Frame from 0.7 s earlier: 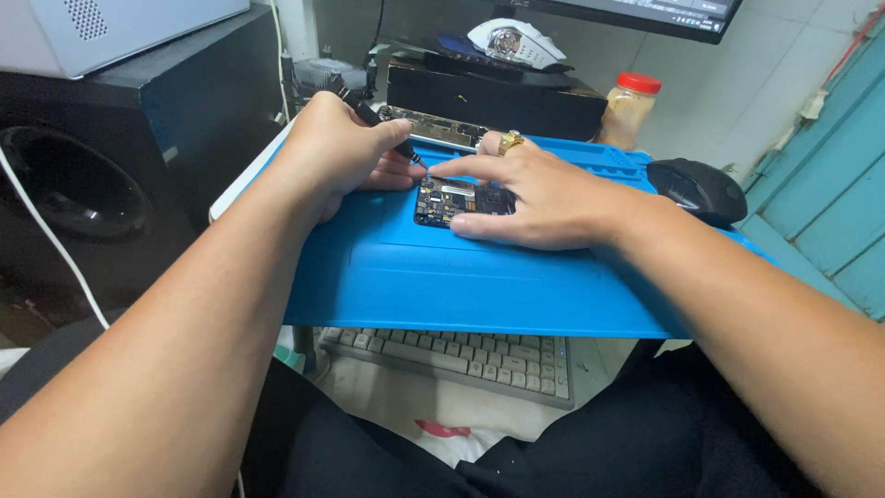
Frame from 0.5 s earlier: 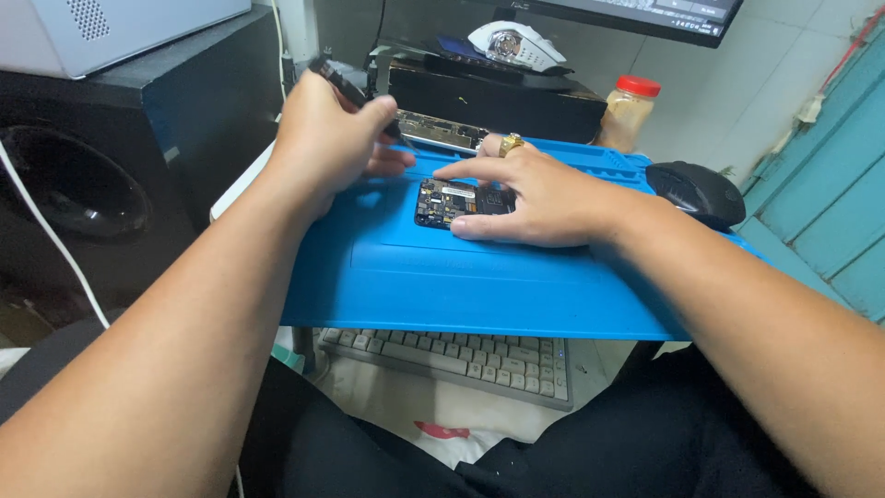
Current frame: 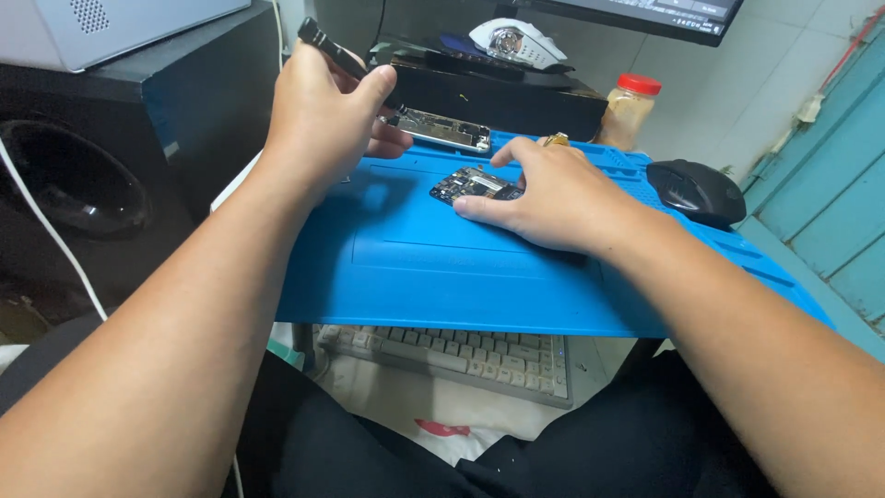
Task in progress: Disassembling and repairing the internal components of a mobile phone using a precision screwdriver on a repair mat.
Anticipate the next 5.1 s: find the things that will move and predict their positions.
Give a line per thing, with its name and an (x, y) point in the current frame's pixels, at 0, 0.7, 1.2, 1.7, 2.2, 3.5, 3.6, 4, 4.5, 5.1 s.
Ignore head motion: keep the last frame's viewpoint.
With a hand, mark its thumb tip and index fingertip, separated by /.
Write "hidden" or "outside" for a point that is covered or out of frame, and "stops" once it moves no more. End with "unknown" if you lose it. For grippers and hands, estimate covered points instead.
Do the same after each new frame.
black precision screwdriver: (355, 72) (368, 76) (368, 77) (371, 78) (436, 128) (440, 119) (421, 97) (386, 80) (392, 80) (394, 96)
opened black phone with exposed circuit board: (495, 198) (512, 218) stops
flat black phone battery: (509, 194) (540, 225) (540, 225) (540, 225) (530, 203) (540, 195) (548, 180) (577, 144) (556, 141) hidden
left hand: (394, 70)/(365, 77) (406, 83)/(378, 85) (408, 80)/(377, 84) (410, 83)/(380, 80) (463, 141)/(449, 131) (468, 123)/(466, 128) (453, 104)/(447, 107) (418, 78)/(404, 77) (424, 82)/(407, 78) (418, 97)/(398, 88)
right hand: (457, 207)/(489, 165) (478, 203)/(489, 196) (494, 202)/(505, 208) (477, 206)/(491, 206) (499, 219)/(506, 189) (505, 208)/(515, 157) (511, 184)/(527, 138) (543, 150)/(572, 124) (556, 156)/(557, 138) (471, 209)/(482, 169)

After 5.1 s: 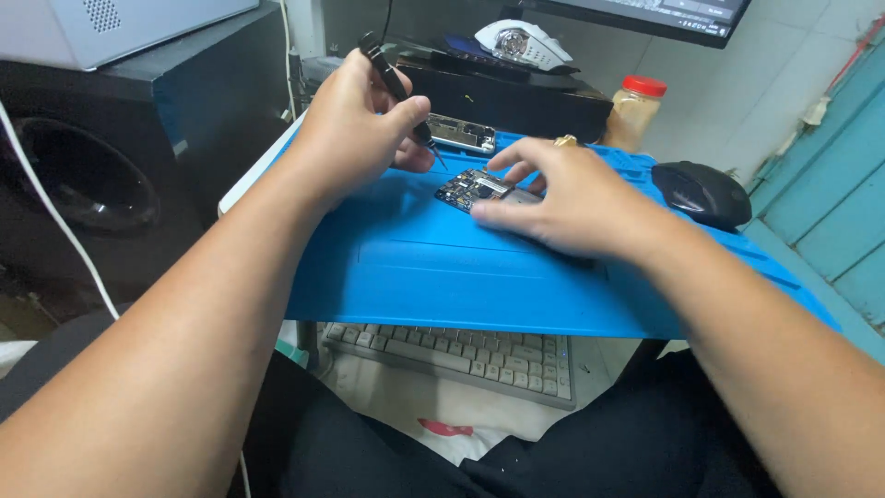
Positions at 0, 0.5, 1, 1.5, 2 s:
black precision screwdriver: (401, 97) (411, 112) (398, 103) stops
opened black phone with exposed circuit board: (512, 201) (513, 199) (523, 219) stops
right hand: (477, 210)/(488, 169) (477, 214)/(475, 178) (463, 185)/(460, 189) (461, 192)/(458, 189) (457, 189)/(466, 193)

